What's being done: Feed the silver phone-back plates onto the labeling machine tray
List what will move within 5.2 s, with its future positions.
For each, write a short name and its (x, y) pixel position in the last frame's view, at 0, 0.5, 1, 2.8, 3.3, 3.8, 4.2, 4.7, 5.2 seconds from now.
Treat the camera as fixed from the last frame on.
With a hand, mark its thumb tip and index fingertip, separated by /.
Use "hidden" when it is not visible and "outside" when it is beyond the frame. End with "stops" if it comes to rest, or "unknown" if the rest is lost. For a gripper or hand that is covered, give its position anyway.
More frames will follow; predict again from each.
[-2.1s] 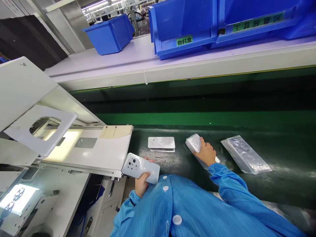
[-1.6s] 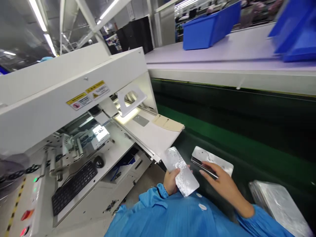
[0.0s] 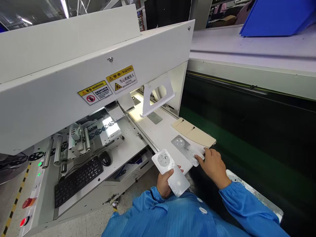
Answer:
stack of silver phone-back plates: (171, 172) (171, 171) (172, 171) hidden (187, 220) outside (200, 235) (204, 230) (206, 233)
silver phone-back plate: (188, 149) (183, 143) (182, 140) (177, 158) stops
right hand: (196, 153)/(200, 149) (178, 161)/(178, 149) (177, 158)/(177, 147) unknown

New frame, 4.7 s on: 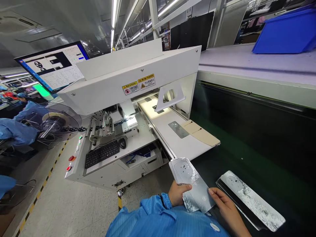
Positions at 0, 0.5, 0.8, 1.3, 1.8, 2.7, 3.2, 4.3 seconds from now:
right hand: (208, 188)/(207, 195) (209, 190)/(208, 189) (199, 198)/(199, 184) stops

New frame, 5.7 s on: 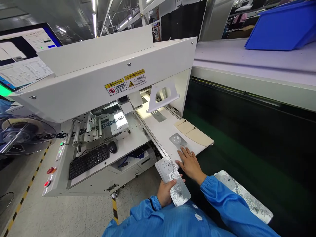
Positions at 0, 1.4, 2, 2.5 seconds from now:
stack of silver phone-back plates: (173, 181) (174, 178) (192, 187) (200, 199)
left hand: (177, 180)/(180, 175) (178, 175)/(180, 171) (204, 198)/(201, 180) (208, 203)/(187, 168)
right hand: (177, 159)/(177, 151) (183, 168)/(181, 162) (199, 210)/(199, 192) (203, 225)/(207, 205)

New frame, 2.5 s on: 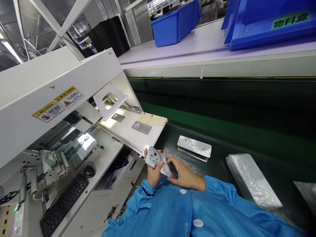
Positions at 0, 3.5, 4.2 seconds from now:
stack of silver phone-back plates: (161, 163) (140, 174) (153, 176)
left hand: (161, 162)/(148, 147) (132, 172)/(135, 166) (147, 172)/(145, 165)

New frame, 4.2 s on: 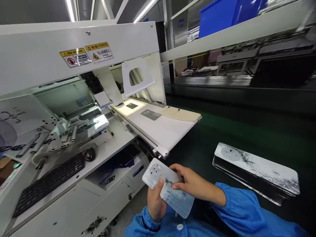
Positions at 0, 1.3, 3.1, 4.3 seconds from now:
stack of silver phone-back plates: (169, 188) (154, 176) (256, 163) (242, 155)
left hand: (161, 177)/(159, 168) (150, 179)/(153, 175) unknown
right hand: (173, 186)/(167, 171) (166, 197)/(161, 170) (307, 185)/(279, 168) (190, 135)/(182, 128)

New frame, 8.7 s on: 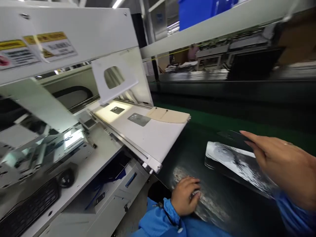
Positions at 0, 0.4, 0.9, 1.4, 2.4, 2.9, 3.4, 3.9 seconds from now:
dark glossy phone-back plate: (242, 142) (238, 161) (239, 161) (241, 165) (263, 153) (215, 152) (154, 134) (158, 129)
left hand: (201, 196)/(204, 190) (201, 197)/(205, 192) (201, 197)/(206, 192) (201, 197)/(205, 192) (269, 205)/(271, 190) (192, 185)/(195, 183) (188, 185)/(191, 182) (189, 185)/(191, 182)
right hand: (260, 145)/(248, 135) (244, 156)/(231, 150) (252, 174)/(234, 142) (251, 168)/(236, 144) (284, 153)/(270, 142) (224, 154)/(217, 144) (157, 138)/(154, 138) (150, 146)/(153, 134)

